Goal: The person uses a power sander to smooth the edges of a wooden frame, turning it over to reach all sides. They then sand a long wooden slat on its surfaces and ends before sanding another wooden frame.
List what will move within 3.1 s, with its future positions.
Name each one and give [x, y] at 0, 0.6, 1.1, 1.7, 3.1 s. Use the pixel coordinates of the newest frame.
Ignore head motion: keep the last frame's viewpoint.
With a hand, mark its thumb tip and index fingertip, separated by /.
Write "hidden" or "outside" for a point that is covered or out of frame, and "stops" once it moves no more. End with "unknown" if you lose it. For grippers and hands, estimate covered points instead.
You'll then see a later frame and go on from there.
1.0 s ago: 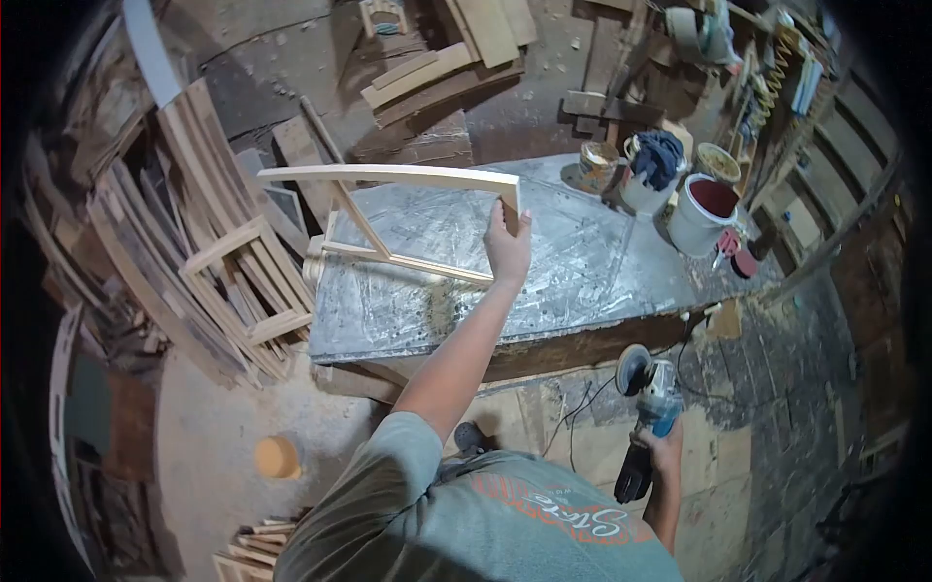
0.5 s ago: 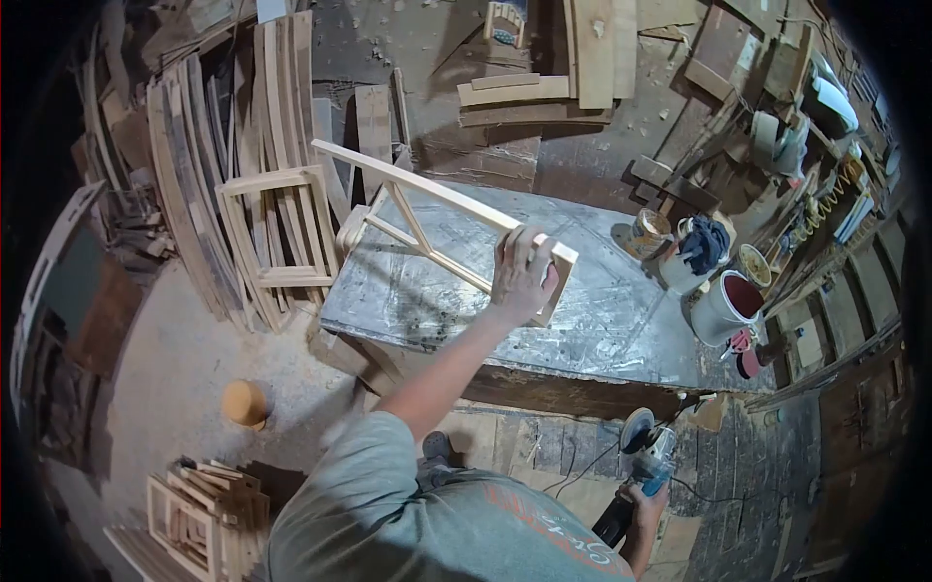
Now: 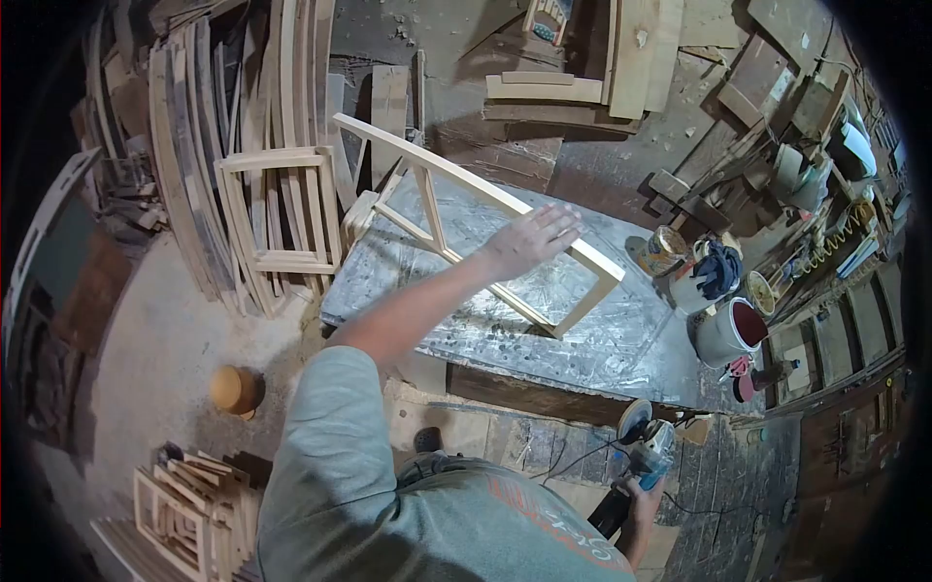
light wooden frame with crossbar: [481, 240] [472, 230] [482, 227] [505, 233] [551, 258]
blue power disc sander: [650, 453] [637, 434] [635, 422] [640, 414] [653, 308]
left hand: [551, 244]/[580, 228] [429, 178]/[395, 155] [443, 198]/[432, 192] [451, 224]/[442, 215] [619, 358]/[602, 334]
right hand: [626, 481]/[648, 460] [615, 459]/[635, 444] [610, 446]/[632, 433] [615, 431]/[640, 421] [663, 306]/[649, 298]

